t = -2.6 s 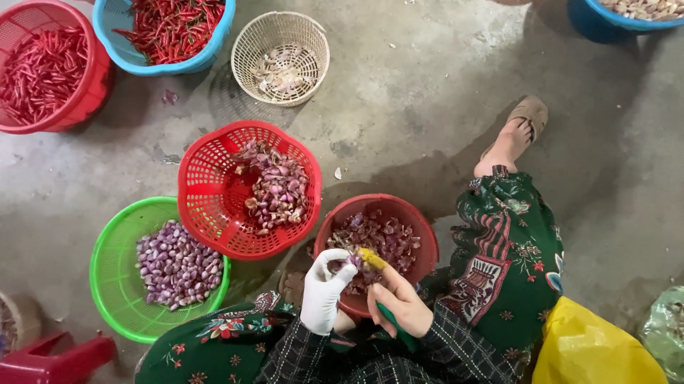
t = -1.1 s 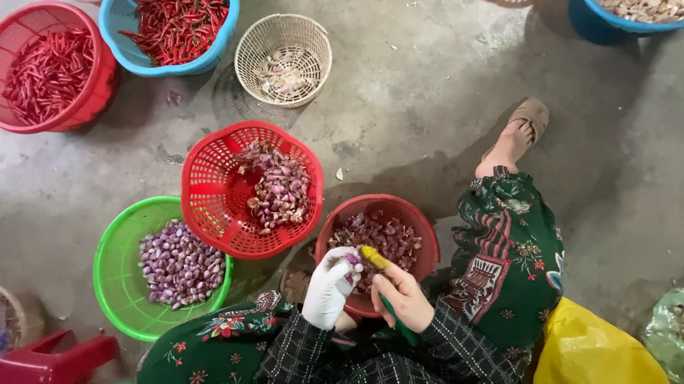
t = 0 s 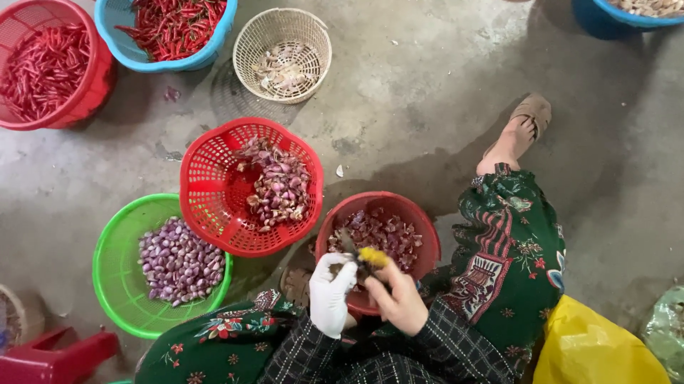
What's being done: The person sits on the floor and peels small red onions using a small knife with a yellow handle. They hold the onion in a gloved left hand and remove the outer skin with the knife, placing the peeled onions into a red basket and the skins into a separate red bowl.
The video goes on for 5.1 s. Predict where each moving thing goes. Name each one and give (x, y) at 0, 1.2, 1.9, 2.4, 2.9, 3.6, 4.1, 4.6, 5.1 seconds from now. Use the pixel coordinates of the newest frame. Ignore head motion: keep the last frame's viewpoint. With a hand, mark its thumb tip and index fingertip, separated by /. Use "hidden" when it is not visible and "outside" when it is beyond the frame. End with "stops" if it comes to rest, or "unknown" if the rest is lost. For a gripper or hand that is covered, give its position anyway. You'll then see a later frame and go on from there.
small knife with green handle: (366, 271) (379, 271) (373, 270) (365, 273) (363, 275) (364, 275) (365, 274) (380, 279) (369, 287)
small red onion: hidden hidden (317, 223) (348, 249) (342, 260) (347, 259) (346, 261) (357, 260) (351, 261)
left hand: (350, 271)/(346, 261) (282, 226)/(272, 226) (315, 231)/(310, 227) (344, 254)/(343, 244) (346, 269)/(343, 258) (348, 268)/(345, 256) (347, 268)/(343, 255) (355, 273)/(354, 262) (347, 270)/(347, 259)

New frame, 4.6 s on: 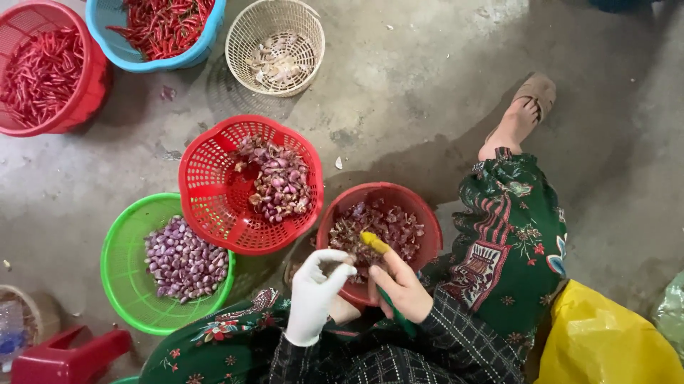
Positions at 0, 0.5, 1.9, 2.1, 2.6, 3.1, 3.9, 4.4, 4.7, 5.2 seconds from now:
small knife with green handle: (374, 277) (364, 285) (367, 282) (367, 281) (372, 273) (373, 275) (358, 280) (361, 286) (359, 283) (367, 283)
small red onion: (349, 259) (344, 260) (345, 263) (345, 261) (339, 263) (333, 257) (344, 267) (342, 266) stops
left hand: (348, 273)/(347, 261) (340, 269)/(340, 258) (341, 271)/(337, 258) (340, 270)/(339, 255) (337, 270)/(339, 253) (331, 264)/(334, 247) (338, 276)/(337, 263) (338, 273)/(336, 260) (344, 276)/(341, 258) (333, 272)/(335, 256)
right hand: (373, 271)/(364, 242) (370, 280)/(353, 255) (374, 278)/(354, 257) (373, 280)/(353, 260) (378, 271)/(360, 250) (375, 270)/(362, 245) (365, 288)/(351, 262) (369, 285)/(351, 261) (367, 286)/(350, 265) (371, 277)/(356, 252)

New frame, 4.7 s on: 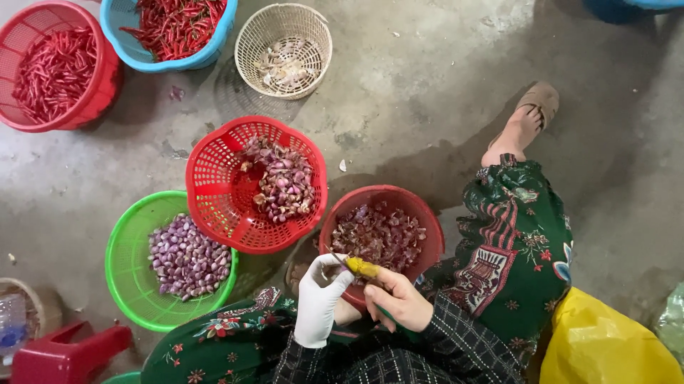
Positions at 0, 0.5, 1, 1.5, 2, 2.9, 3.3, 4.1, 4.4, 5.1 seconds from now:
small knife with green handle: (362, 285) (371, 285) (378, 282) (377, 277) (375, 273) (361, 277) (362, 275) (364, 284) stops
small red onion: hidden hidden hidden hidden (335, 253) (345, 261) (350, 266) (351, 264) (353, 265) (348, 260)
left hand: (348, 278)/(345, 261) (338, 274)/(340, 258) (224, 256)/(230, 246) (144, 316)/(147, 309) (336, 263)/(335, 250) (345, 267)/(340, 254) (350, 273)/(343, 263) (345, 270)/(342, 261) stops
right hand: (371, 288)/(353, 268) (375, 280)/(360, 255) (379, 277)/(366, 253) (376, 278)/(363, 251) (369, 282)/(366, 242) (370, 288)/(357, 259) (369, 284)/(359, 258) (373, 286)/(357, 258) stops

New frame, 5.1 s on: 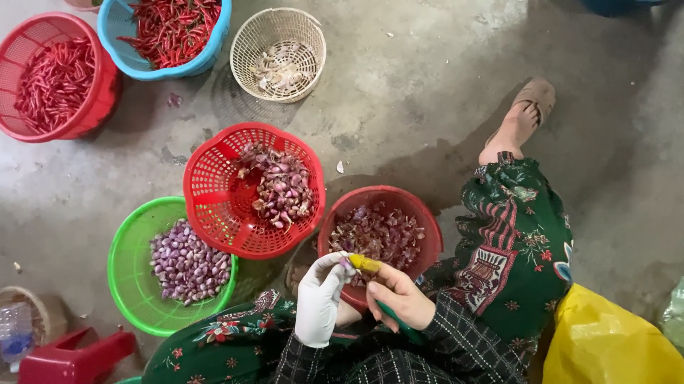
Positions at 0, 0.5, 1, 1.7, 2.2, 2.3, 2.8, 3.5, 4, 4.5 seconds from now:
small red onion: hidden hidden hidden (346, 256) (342, 268) (343, 268) (348, 266) (359, 273) (345, 263) (352, 270)
left hand: (341, 272)/(342, 258) (336, 275)/(337, 259) (264, 235)/(262, 239) (336, 261)/(337, 247) (339, 273)/(335, 260) (339, 274)/(334, 261) (349, 276)/(347, 263) (352, 282)/(352, 271) (342, 274)/(339, 262) (349, 281)/(344, 271)

